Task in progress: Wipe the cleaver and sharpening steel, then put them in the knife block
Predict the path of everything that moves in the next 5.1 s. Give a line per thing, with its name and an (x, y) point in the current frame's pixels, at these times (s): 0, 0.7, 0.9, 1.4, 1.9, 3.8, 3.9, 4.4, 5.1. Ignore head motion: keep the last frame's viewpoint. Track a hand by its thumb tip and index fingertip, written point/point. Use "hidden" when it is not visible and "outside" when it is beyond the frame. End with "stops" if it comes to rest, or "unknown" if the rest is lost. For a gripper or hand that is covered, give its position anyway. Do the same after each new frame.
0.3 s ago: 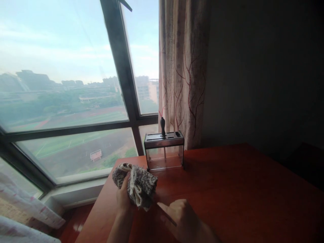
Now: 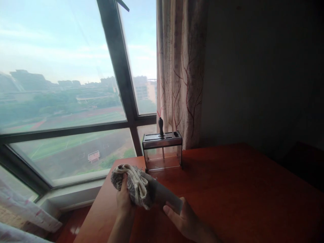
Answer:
gray patterned cloth: (133, 185) (129, 185) (128, 185) (134, 183) (132, 184) (133, 188) (142, 186) (141, 186) (144, 186)
cleaver with black handle: (158, 192) (156, 181) (155, 181) (158, 201) (159, 184) (159, 183) (164, 183) (163, 203) (164, 199)
right hand: (166, 208)/(163, 203) (175, 189)/(177, 197) (175, 189)/(179, 198) (164, 215)/(159, 211) (170, 193)/(168, 202) (173, 194)/(170, 194) (170, 199)/(167, 197) (164, 212)/(159, 203) (165, 206)/(159, 198)

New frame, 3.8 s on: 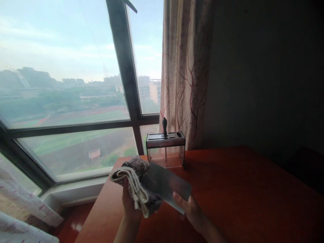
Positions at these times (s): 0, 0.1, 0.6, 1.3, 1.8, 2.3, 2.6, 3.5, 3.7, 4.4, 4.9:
gray patterned cloth: (136, 186) (145, 185) (143, 184) (147, 184) (147, 184) (141, 185) (144, 182) (147, 197) (149, 196) (158, 194) (152, 191)
cleaver with black handle: (161, 182) (166, 182) (165, 202) (166, 198) (166, 198) (163, 186) (163, 181) (164, 178) (164, 178) (164, 177) (160, 176)
left hand: (135, 177)/(138, 171) (141, 178)/(144, 173) (139, 175)/(141, 170) (143, 176)/(146, 173) (144, 176)/(147, 171) (143, 179)/(142, 174) (144, 176)/(146, 172) (132, 180)/(146, 172) (137, 179)/(147, 174) (153, 178)/(159, 177) (145, 178)/(149, 175)
right hand: (175, 193)/(171, 194) (172, 198)/(169, 196) (166, 211)/(161, 202) (167, 205)/(161, 197) (167, 205)/(161, 196) (169, 201)/(166, 205) (169, 200)/(166, 199) (175, 195)/(174, 201) (176, 195)/(174, 199) (170, 201)/(164, 196) (171, 200)/(168, 209)

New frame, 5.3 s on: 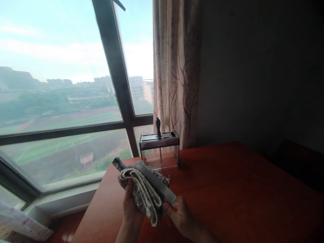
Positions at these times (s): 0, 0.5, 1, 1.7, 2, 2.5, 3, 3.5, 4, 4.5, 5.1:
gray patterned cloth: (145, 194) (147, 193) (155, 196) (160, 196) (161, 200) (155, 203) (154, 196) (155, 194) (146, 192) (158, 196) (155, 196)
cleaver with black handle: (152, 178) (154, 177) (162, 176) (158, 168) (159, 166) (132, 159) (141, 155) (162, 165) (164, 194) (160, 166) (145, 120)
left hand: (136, 181)/(140, 177) (142, 179)/(145, 177) (154, 184)/(152, 179) (162, 191)/(158, 185) (162, 191)/(160, 186) (153, 186)/(151, 180) (154, 187)/(153, 180) (156, 190)/(154, 183) (146, 185)/(145, 176) (160, 190)/(158, 184) (153, 183)/(153, 180)
right hand: (164, 205)/(170, 229) (165, 214)/(164, 221) (165, 161)/(164, 145) (140, 145)/(141, 133) (139, 138)/(140, 125) (124, 167)/(122, 152) (130, 161)/(130, 146) (146, 139)/(147, 128) (134, 163)/(136, 148) (138, 141)/(141, 128) (131, 88)/(130, 74)

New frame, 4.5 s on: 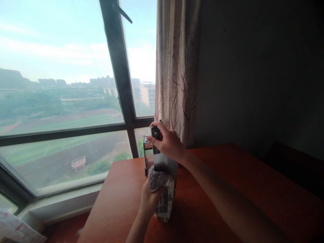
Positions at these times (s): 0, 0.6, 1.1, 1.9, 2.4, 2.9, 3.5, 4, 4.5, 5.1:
gray patterned cloth: (162, 191) (159, 192) (158, 190) (157, 190) (158, 191) (156, 189) (154, 188) (157, 189) (157, 188) (152, 187)
cleaver with black handle: (164, 163) (154, 121) (151, 123) (153, 126) (152, 152) stops
sharpening steel with black handle: (162, 136) (162, 136) (162, 136) (162, 136) (162, 136) (162, 136) (160, 138) (160, 138) (161, 117) (164, 137)
left hand: (164, 185)/(162, 181) (158, 179)/(156, 178) stops
right hand: (148, 139)/(150, 128) (141, 93)/(140, 80) (136, 99)/(136, 88) (141, 103)/(143, 93) (142, 128)/(144, 118) (146, 133)/(148, 119) (159, 124)/(160, 115) (160, 131)/(160, 120) (162, 103)/(163, 91) (175, 125)/(182, 114)

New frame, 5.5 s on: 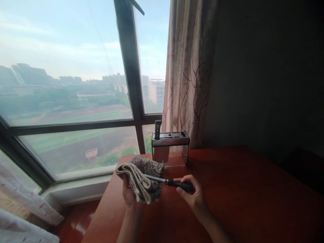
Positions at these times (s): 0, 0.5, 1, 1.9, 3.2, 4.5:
sharpening steel with black handle: (163, 180) (159, 195) (157, 195) (158, 197) (165, 183) (164, 184)
left hand: (127, 174)/(134, 166) (131, 175)/(136, 166) (129, 174)/(135, 166) (130, 177)/(140, 174) (134, 172)/(137, 165) (136, 174)/(140, 166)
right hand: (179, 186)/(183, 184) (167, 198)/(161, 205) (164, 206)/(160, 198) (167, 195)/(163, 209) (180, 189)/(178, 187) (179, 191)/(177, 189)

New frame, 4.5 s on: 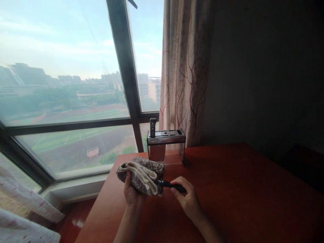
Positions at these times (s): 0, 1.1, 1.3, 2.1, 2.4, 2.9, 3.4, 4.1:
gray patterned cloth: (142, 175) (133, 175) (131, 175) (138, 176) (143, 177) (157, 186) (156, 185) (160, 187)
sharpening steel with black handle: (159, 182) (161, 182) (162, 182) (167, 178) (168, 176) (171, 175) (167, 181) (168, 181)
left hand: (131, 173)/(135, 165) (119, 174)/(124, 165) (117, 175)/(123, 165) (129, 171)/(133, 164) (135, 169)/(141, 166) (153, 177)/(156, 174) (153, 177)/(154, 175) (163, 176)/(160, 171)
right hand: (173, 189)/(171, 187) (183, 176)/(178, 184) (186, 175)/(180, 183) (191, 175)/(185, 178) (192, 175)/(187, 176) (186, 177)/(179, 177) (176, 185)/(170, 181) (175, 189)/(170, 183)

